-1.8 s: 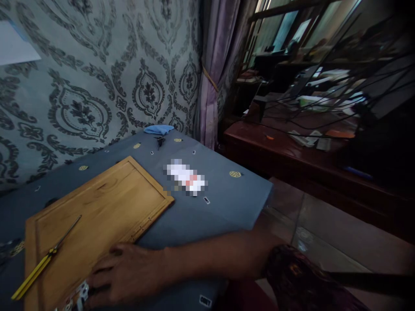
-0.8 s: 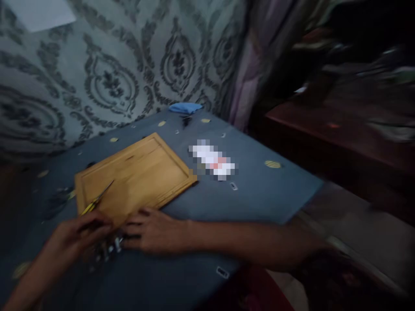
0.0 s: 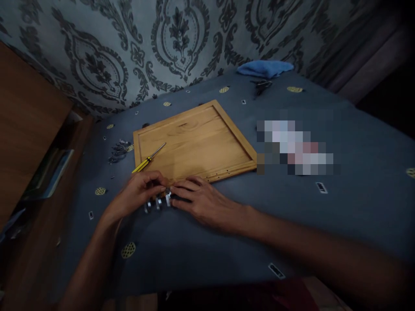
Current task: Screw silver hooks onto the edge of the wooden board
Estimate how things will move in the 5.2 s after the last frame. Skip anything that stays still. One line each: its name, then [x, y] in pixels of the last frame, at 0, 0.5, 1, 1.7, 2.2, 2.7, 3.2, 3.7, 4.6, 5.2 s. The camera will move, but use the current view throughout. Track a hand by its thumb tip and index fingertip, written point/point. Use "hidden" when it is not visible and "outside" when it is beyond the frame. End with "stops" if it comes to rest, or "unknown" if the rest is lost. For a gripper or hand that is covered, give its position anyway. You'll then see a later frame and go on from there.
left hand: [166, 187]/[165, 191] [167, 187]/[166, 192] [168, 187]/[167, 192] [168, 186]/[166, 191] [168, 187]/[165, 191] [169, 187]/[166, 190] [166, 184]/[162, 185] [169, 205]/[167, 177] [170, 205]/[166, 175] [167, 205]/[163, 177]

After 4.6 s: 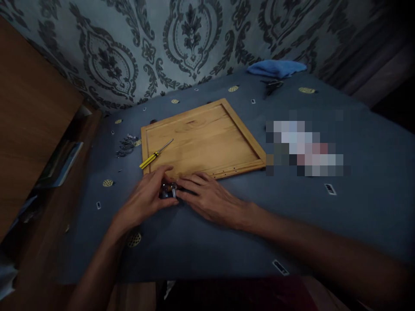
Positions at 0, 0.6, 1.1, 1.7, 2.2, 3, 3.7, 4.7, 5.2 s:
left hand: [176, 199]/[173, 170] [173, 199]/[170, 172] [174, 202]/[172, 182] [174, 203]/[174, 184] [176, 203]/[178, 184] [169, 192]/[170, 177] [156, 168]/[156, 160] [169, 198]/[166, 180] [153, 158]/[151, 159]

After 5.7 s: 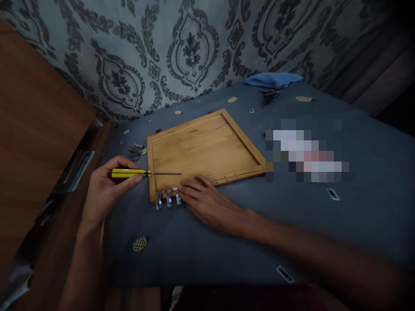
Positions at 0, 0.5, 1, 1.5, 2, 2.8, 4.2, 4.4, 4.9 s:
yellow-handled screwdriver: [145, 174] [151, 178] [157, 178] [159, 178] [160, 178] [161, 177] stops
left hand: [146, 174]/[135, 170] [152, 171]/[148, 171] [159, 172]/[155, 173] [163, 173]/[157, 173] [163, 176]/[157, 167] [166, 176]/[157, 159] [164, 173]/[156, 155] stops

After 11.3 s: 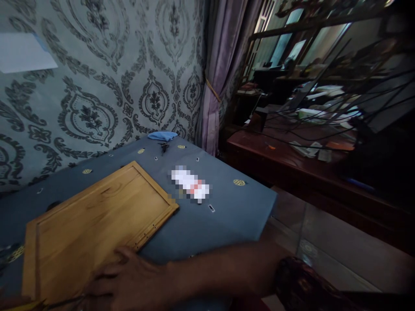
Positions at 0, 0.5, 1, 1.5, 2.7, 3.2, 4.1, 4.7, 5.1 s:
yellow-handled screwdriver: hidden hidden hidden outside [28, 307] [30, 303] [29, 305] outside outside
right hand: [100, 308]/[83, 307] [98, 307]/[83, 307] [101, 305]/[80, 303] [100, 307]/[75, 309] stops

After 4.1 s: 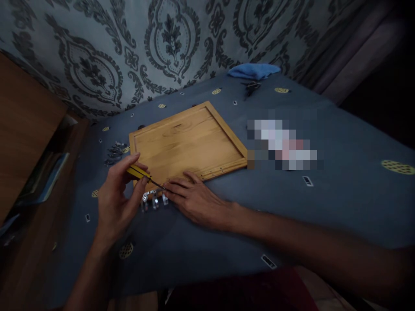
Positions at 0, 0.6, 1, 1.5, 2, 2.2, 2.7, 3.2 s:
left hand: [146, 179]/[138, 155] [143, 176]/[125, 153] [148, 178]/[133, 156] [151, 179]/[136, 160] [151, 179]/[135, 159] [150, 177]/[132, 157] stops

